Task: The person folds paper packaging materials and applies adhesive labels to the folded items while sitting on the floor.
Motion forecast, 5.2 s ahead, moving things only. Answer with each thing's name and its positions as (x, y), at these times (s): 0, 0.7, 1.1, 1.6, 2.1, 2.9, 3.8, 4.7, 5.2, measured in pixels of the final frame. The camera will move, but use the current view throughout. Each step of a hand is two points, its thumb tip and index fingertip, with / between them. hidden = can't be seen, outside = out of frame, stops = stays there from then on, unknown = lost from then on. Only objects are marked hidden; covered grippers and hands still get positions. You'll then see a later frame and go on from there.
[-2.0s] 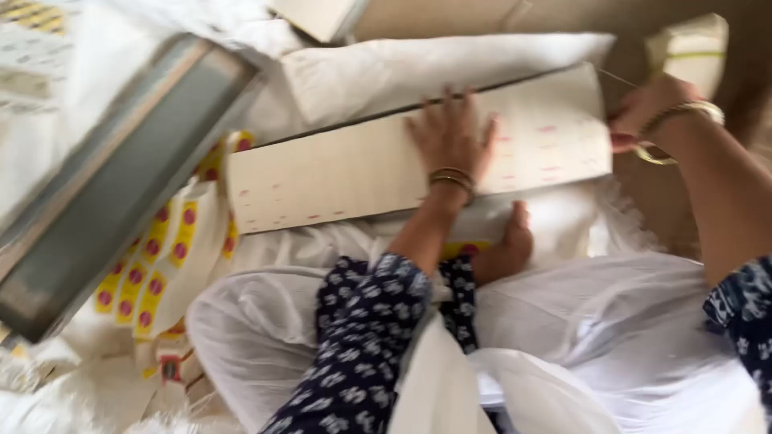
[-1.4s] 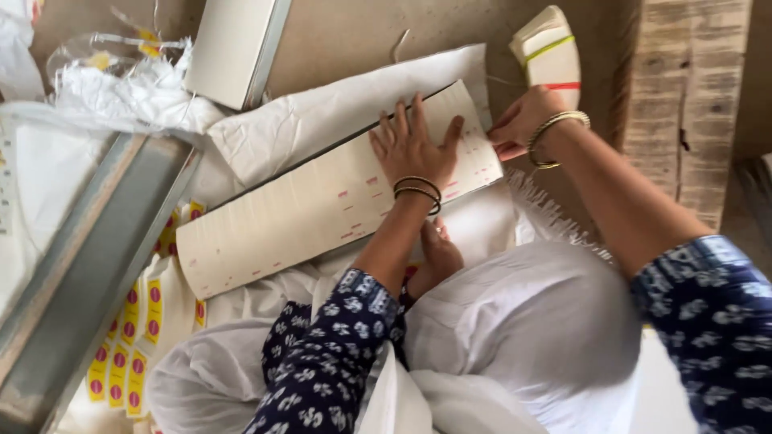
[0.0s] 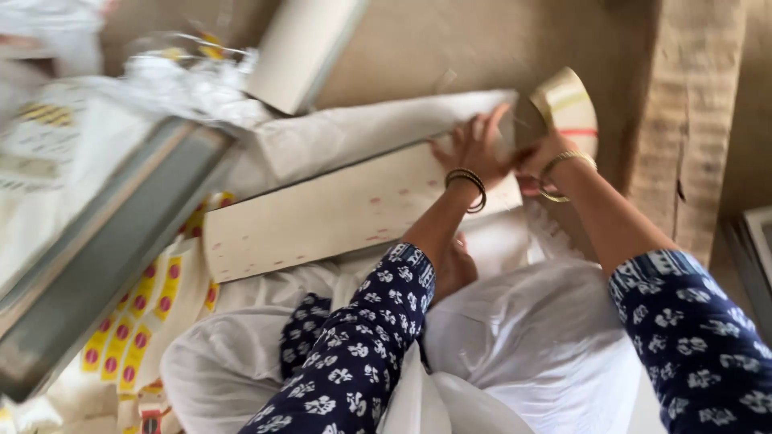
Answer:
metal tray of red-speckled paper blanks: (362, 207) (403, 226) (338, 172) (310, 172) (348, 132) (348, 129) (345, 138) (352, 67) (347, 54)
left hand: (520, 159)/(501, 103) (271, 259)/(258, 277) (247, 269)/(254, 276) (243, 280)/(232, 290) (300, 257)/(287, 252) (279, 197)/(281, 212) (286, 219)/(281, 223) (306, 153)/(300, 158) (364, 174)/(364, 136)
right hand: (516, 169)/(509, 162) (514, 188)/(553, 204) (416, 74)/(460, 72) (388, 120)/(393, 115) (407, 75)/(408, 67) (357, 155)/(381, 148) (353, 179)/(390, 155) (367, 109)/(401, 88) (370, 110)/(380, 97)

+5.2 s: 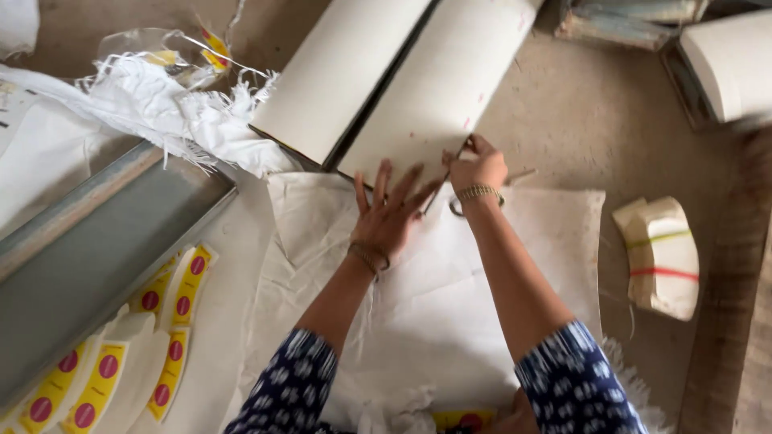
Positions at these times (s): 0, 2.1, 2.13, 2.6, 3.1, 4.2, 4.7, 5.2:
metal tray of red-speckled paper blanks: (444, 84) (404, 177) stops
metal tray of plain cream paper blanks: hidden outside outside (389, 330) (422, 281) (436, 276) (427, 285) (445, 281)
left hand: (418, 230)/(436, 189) (757, 316)/(647, 242) (659, 284)/(598, 232) (157, 371)/(145, 370) (166, 323)/(171, 299) (244, 286)/(215, 285) (247, 323)/(228, 324) (231, 321)/(213, 317)

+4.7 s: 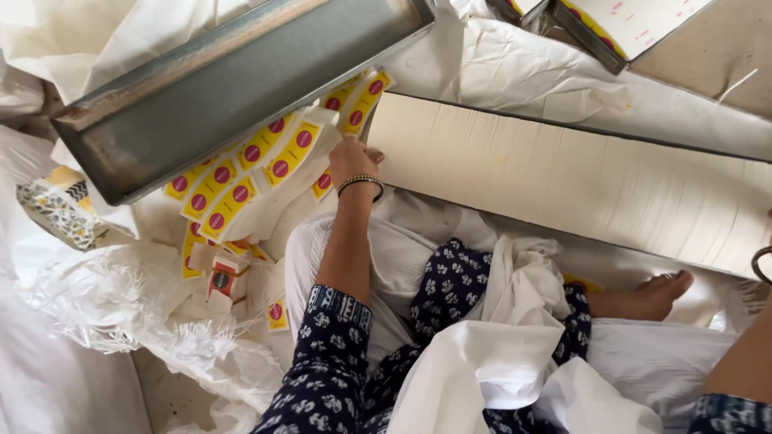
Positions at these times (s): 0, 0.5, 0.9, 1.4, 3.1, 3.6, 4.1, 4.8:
metal tray of plain cream paper blanks: (573, 183) (591, 189) (556, 193) (556, 193) hidden hidden (538, 164) (546, 167)
paper bundle with red and green rubber bands: outside outside outside (453, 283) (413, 102) (478, 105) (527, 59) (610, 116)
left hand: (380, 156)/(363, 151) (363, 152)/(350, 142) (510, 205)/(514, 187) (450, 254)/(396, 203) (424, 101)/(414, 63) (480, 110)/(470, 66) (518, 114)/(517, 63) (585, 156)/(597, 105)

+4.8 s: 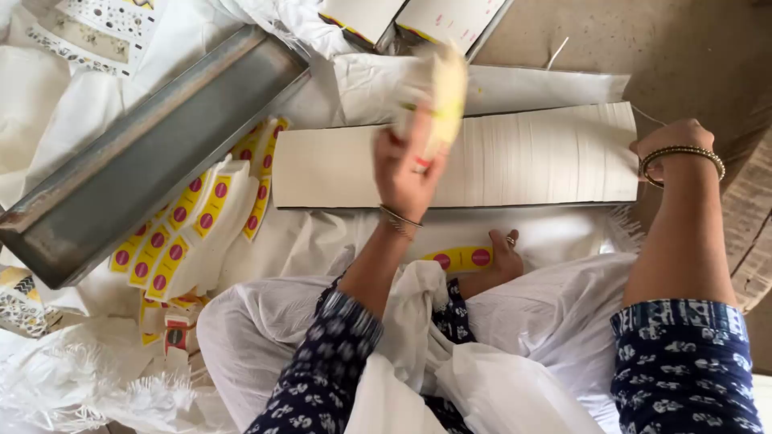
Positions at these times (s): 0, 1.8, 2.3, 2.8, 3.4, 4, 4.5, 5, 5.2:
metal tray of plain cream paper blanks: (458, 162) (468, 146) (468, 146) (468, 146) (467, 152) (498, 167) (490, 159) (464, 131) (464, 131)
paper bundle with red and green rubber bands: (434, 111) (679, 82) (706, 133) (687, 48) (514, 69) (514, 69) (514, 69) hidden hidden
left hand: (448, 144)/(435, 104) (645, 125)/(663, 68) (651, 157)/(692, 115) (644, 70)/(640, 55) (660, 138)/(657, 60) (304, 175)/(292, 173) (321, 172)/(319, 172) (222, 284)/(191, 271) (228, 282)/(203, 270)
right hand: (633, 147)/(657, 157) outside unknown

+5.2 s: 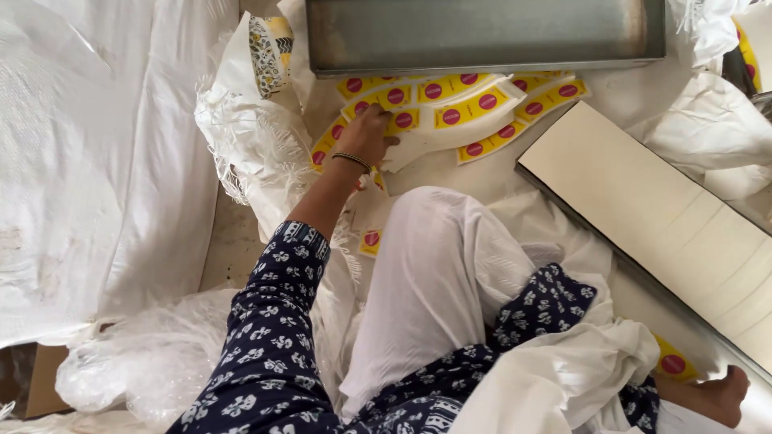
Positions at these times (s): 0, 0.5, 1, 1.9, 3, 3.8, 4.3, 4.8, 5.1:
small stack of yellow printed paper blanks: (369, 83) (369, 83) (369, 83) (401, 106) (431, 286) (420, 277) (444, 283) outside outside
left hand: (397, 142)/(392, 115) (403, 146)/(398, 113) (389, 134)/(377, 106) (390, 105)/(385, 101) (367, 301)/(381, 269) (350, 276)/(364, 240) (426, 281)/(436, 278) outside outside
right hand: (669, 355)/(714, 370) (484, 164)/(484, 156) (428, 127)/(432, 119) (432, 115)/(419, 102) (454, 310)/(452, 288) (426, 293)/(436, 283) (453, 325)/(452, 304) outside outside

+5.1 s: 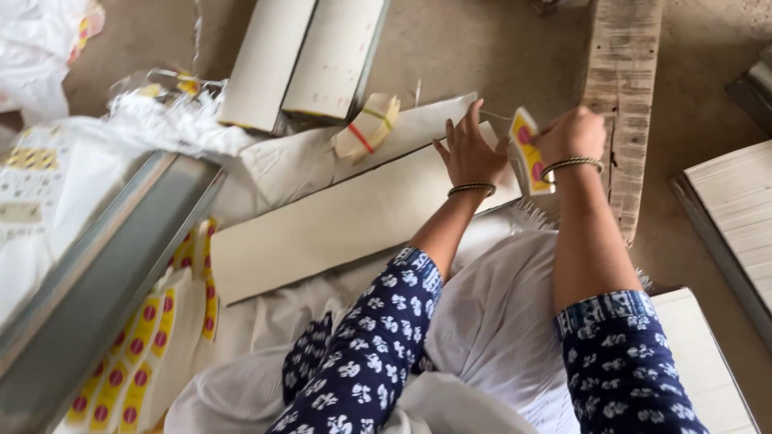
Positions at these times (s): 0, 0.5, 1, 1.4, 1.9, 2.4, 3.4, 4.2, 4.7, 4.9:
small stack of yellow printed paper blanks: (531, 152) (520, 162) (513, 161) (512, 165) (516, 165) (511, 163) (510, 158) hidden hidden hidden
left hand: (504, 142)/(475, 100) (512, 161)/(471, 108) (512, 160)/(467, 106) (510, 165)/(468, 108) (512, 164)/(467, 109) (511, 159)/(465, 109) (507, 157)/(461, 100) outside outside outside
right hand: (530, 132)/(547, 128) (519, 151)/(524, 142) (513, 158)/(518, 148) (519, 189)/(531, 184) (523, 195)/(534, 187) (502, 137)/(513, 134) (520, 177)/(532, 173) unknown

